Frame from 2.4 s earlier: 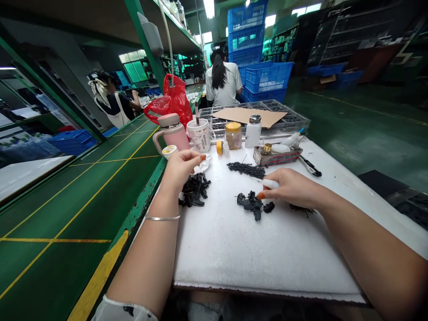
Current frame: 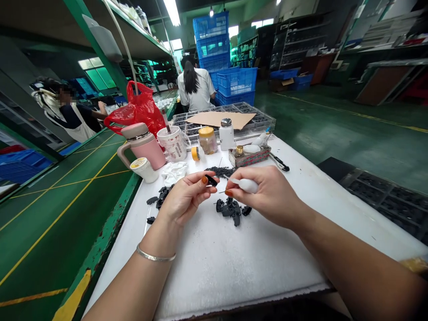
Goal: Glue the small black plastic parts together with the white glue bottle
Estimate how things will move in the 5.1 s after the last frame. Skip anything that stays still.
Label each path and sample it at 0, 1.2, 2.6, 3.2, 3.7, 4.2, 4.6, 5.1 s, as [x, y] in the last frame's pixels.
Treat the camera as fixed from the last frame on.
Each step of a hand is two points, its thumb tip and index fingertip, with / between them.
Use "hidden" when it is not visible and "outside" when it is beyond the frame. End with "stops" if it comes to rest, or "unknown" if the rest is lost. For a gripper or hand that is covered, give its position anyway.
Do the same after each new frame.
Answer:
white glue bottle: [246, 185] [236, 191] [241, 187] [238, 188] [239, 181] [235, 184] [238, 182] [242, 178]
small black plastic part: [211, 180] [221, 188] [219, 186] [220, 188] [220, 187] [222, 186] [223, 182] [227, 180]
left hand: [212, 180]/[214, 175] [224, 192]/[221, 186] [223, 191]/[220, 183] [227, 192]/[225, 186] [223, 192]/[221, 187] [224, 190]/[224, 189] [220, 186]/[220, 181] [219, 183]/[219, 179]

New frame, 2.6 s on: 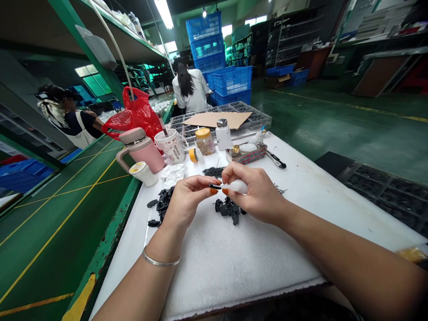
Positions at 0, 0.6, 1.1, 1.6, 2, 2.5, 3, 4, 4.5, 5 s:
white glue bottle: [236, 186] [234, 188] [234, 181] [231, 184] [234, 181] [237, 177] [241, 168] [251, 156] stops
small black plastic part: [215, 186] [217, 188] [216, 187] [219, 187] [219, 182] [223, 180] [216, 180] [216, 184] stops
left hand: [219, 191]/[216, 184] [223, 192]/[221, 187] [219, 192]/[218, 187] [220, 190]/[220, 189] [216, 187]/[216, 182] [215, 184]/[215, 179] [213, 182]/[211, 182] [214, 185]/[210, 177] [215, 185]/[213, 182] [215, 186]/[213, 183]
right hand: [230, 191]/[225, 185] [228, 191]/[224, 187] [220, 191]/[225, 191] [219, 194]/[227, 195] [219, 190]/[225, 192] [221, 184]/[227, 190] [228, 166]/[229, 167] [242, 157]/[247, 158] [241, 159]/[245, 161] [241, 161]/[245, 162]

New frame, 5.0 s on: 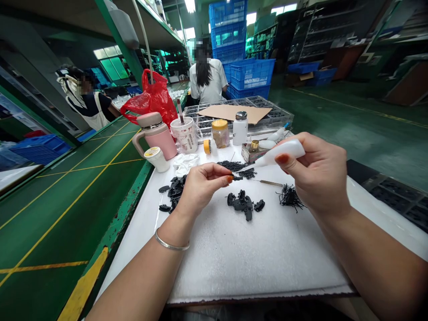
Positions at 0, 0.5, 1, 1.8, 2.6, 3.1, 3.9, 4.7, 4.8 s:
white glue bottle: [284, 152] [284, 152] [295, 136] [265, 167] [276, 157] [273, 158] [267, 171] [264, 180] [265, 182]
small black plastic part: [236, 177] [236, 177] [235, 176] [249, 167] [264, 159] [262, 159] [250, 174] [246, 184] [247, 185]
left hand: [235, 178]/[231, 175] [235, 179]/[231, 175] [232, 175]/[229, 170] [233, 172]/[227, 159] [237, 174]/[241, 176] [240, 174]/[241, 176] [234, 175]/[232, 172] [231, 183]/[227, 184] [231, 185]/[227, 185]
right hand: [274, 153]/[274, 156] [273, 155]/[274, 154] [294, 133]/[294, 138] [242, 173]/[250, 178] [257, 161]/[264, 171] [254, 162]/[262, 172] [245, 183]/[257, 190] [242, 193]/[257, 199] [243, 195]/[259, 199]

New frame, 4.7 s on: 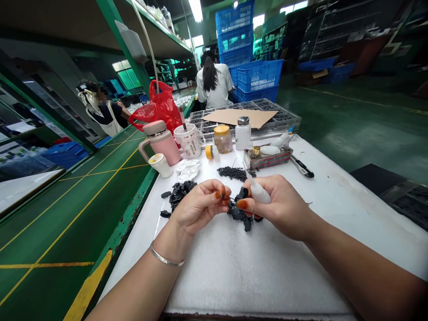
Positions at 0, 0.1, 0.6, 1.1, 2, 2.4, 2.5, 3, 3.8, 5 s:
white glue bottle: [259, 192] [260, 193] [257, 200] [257, 203] [256, 200] [256, 200] [256, 200] [255, 200] [251, 200] [252, 191]
small black plastic part: [241, 195] [241, 196] [237, 202] [235, 206] [236, 203] [236, 202] [236, 203] [236, 203] [234, 204] [233, 192]
left hand: [224, 194]/[222, 193] [225, 195]/[222, 194] [227, 202]/[223, 204] [227, 202]/[224, 201] [228, 199]/[222, 200] [228, 199]/[223, 200] [228, 199]/[223, 200] [230, 201]/[224, 201] [232, 204]/[227, 204] [225, 195]/[225, 193]
right hand: [235, 204]/[252, 211] [236, 207]/[253, 211] [239, 212]/[245, 219] [237, 210]/[246, 212] [239, 207]/[250, 213] [241, 208]/[247, 214] [241, 208]/[246, 215] [242, 207]/[244, 213] [242, 209]/[251, 215] [232, 199]/[242, 207]

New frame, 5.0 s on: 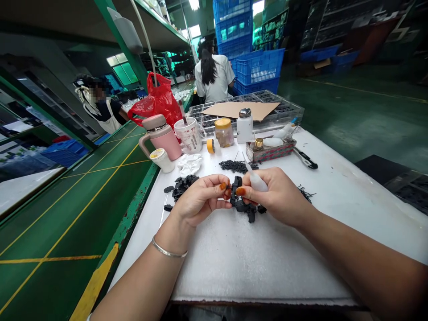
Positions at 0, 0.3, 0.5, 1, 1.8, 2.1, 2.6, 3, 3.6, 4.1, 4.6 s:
white glue bottle: [257, 182] [258, 184] [258, 185] [257, 186] [268, 193] [267, 193] [270, 166] [283, 164] [284, 174] [281, 181] [278, 183]
small black plastic part: [236, 185] [236, 186] [237, 186] [237, 188] [241, 181] [241, 181] [228, 191] stops
small black plastic part: hidden hidden hidden hidden hidden hidden hidden [192, 178] [195, 168] [204, 170] [210, 172]
left hand: [229, 187]/[229, 185] [230, 187]/[228, 187] [231, 188]/[228, 189] [234, 192]/[230, 191] [222, 176]/[221, 169] [220, 174]/[218, 168] [175, 161]/[174, 157] [195, 181]/[195, 176] [197, 167]/[196, 166] [206, 175]/[206, 162] [211, 176]/[214, 162]
right hand: [236, 191]/[246, 198] [238, 192]/[245, 199] [239, 191]/[247, 200] [242, 193]/[251, 203] [245, 185]/[249, 191] [245, 185]/[249, 192] [249, 176]/[263, 181] [279, 174]/[274, 174] [287, 188]/[282, 187] [291, 190]/[287, 190] [292, 191]/[288, 192]

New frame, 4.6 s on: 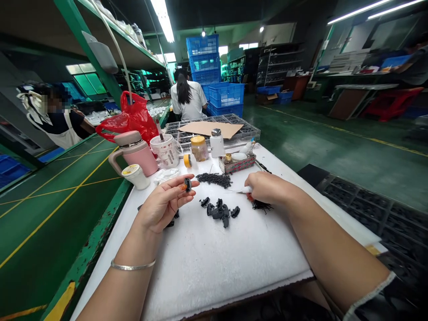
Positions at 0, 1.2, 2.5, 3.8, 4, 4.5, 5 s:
white glue bottle: [245, 190] [233, 192] [225, 188] [224, 177] [224, 182] stops
small black plastic part: [187, 185] [208, 196] [206, 189] [204, 191] [206, 194] stops
left hand: [189, 188]/[191, 176] [208, 201]/[211, 188] [207, 195]/[204, 189] [207, 196]/[206, 188] [210, 197]/[210, 192] [213, 200]/[212, 191] [212, 199]/[213, 191]
right hand: [256, 196]/[253, 196] [213, 195]/[215, 198] [212, 195]/[216, 191] [214, 184]/[217, 180] [211, 192]/[216, 189] stops

